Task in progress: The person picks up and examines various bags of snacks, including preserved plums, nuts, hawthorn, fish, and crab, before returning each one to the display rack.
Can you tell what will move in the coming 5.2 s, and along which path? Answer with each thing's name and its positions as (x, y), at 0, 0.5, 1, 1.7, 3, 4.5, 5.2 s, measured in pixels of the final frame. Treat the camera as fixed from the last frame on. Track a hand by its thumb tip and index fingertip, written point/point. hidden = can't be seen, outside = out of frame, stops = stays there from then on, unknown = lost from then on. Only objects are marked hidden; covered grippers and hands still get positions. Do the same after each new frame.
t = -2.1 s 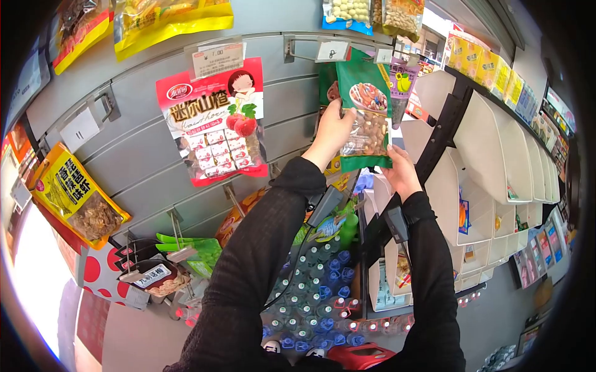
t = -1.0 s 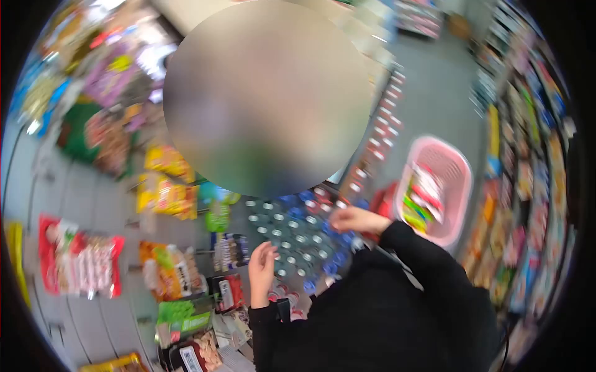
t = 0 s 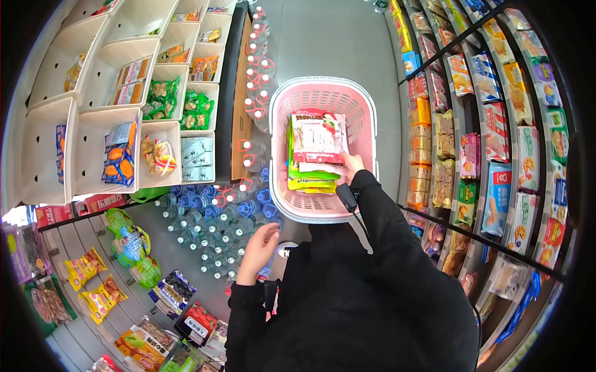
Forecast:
red and white hawthorn snack bag: (319, 137) (320, 130) (294, 162) (185, 328) outside outside outside
left hand: (277, 235)/(276, 226) (302, 189)/(302, 183) (274, 207)/(277, 188) (210, 358)/(197, 347) unknown
right hand: (341, 153)/(341, 156) (337, 140)/(336, 142) (351, 185)/(343, 172) (225, 327)/(212, 323) outside outside/(104, 361) (235, 313)/(230, 306)

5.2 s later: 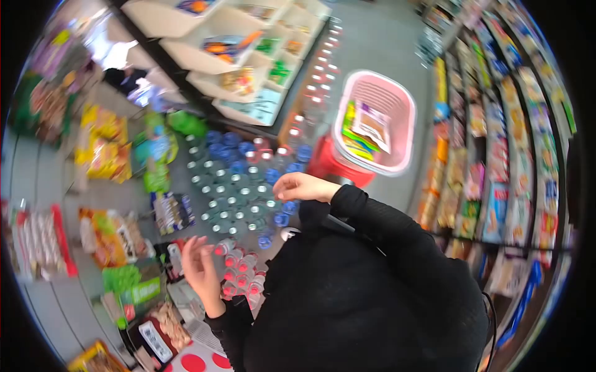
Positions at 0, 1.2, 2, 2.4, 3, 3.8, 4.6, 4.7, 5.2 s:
purple and white fish snack bag: (371, 126) (376, 118) (388, 71) (255, 107) (138, 303) (77, 336) (51, 315) (49, 312) (53, 307)
left hand: (201, 252)/(193, 240) (366, 132)/(364, 129) (364, 94)/(360, 94) (262, 150)/(246, 131) (169, 336)/(157, 321) (106, 371)/(96, 362) (87, 367)/(77, 358) (86, 369)/(76, 359) (84, 359)/(78, 351)
right hand: (279, 197)/(274, 194) (383, 140)/(387, 147) (419, 104)/(413, 100) (333, 104)/(315, 100) (192, 269)/(183, 267) (85, 300)/(84, 299) (69, 296)/(67, 296) stops

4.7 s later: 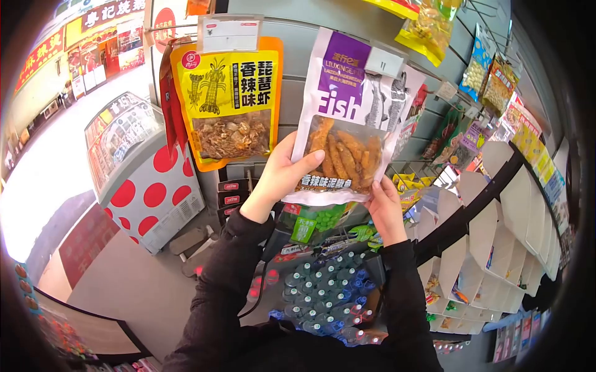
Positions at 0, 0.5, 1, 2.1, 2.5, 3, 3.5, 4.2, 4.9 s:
purple and white fish snack bag: (348, 121) (341, 124) (320, 111) (315, 115) stops
green and yellow crab snack bag: outside outside outside outside outside outside (419, 309) (238, 171) (250, 121)
left hand: (320, 154)/(318, 136) (312, 149)/(310, 136) (301, 152)/(286, 131) outside outside outside (390, 323)/(394, 312) (211, 212)/(214, 194) (198, 176)/(198, 152)
right hand: (374, 182)/(367, 171) (368, 178)/(361, 168) (371, 238)/(375, 219) outside outside outside (417, 343)/(416, 330) (312, 222)/(302, 210) (302, 189)/(295, 181)

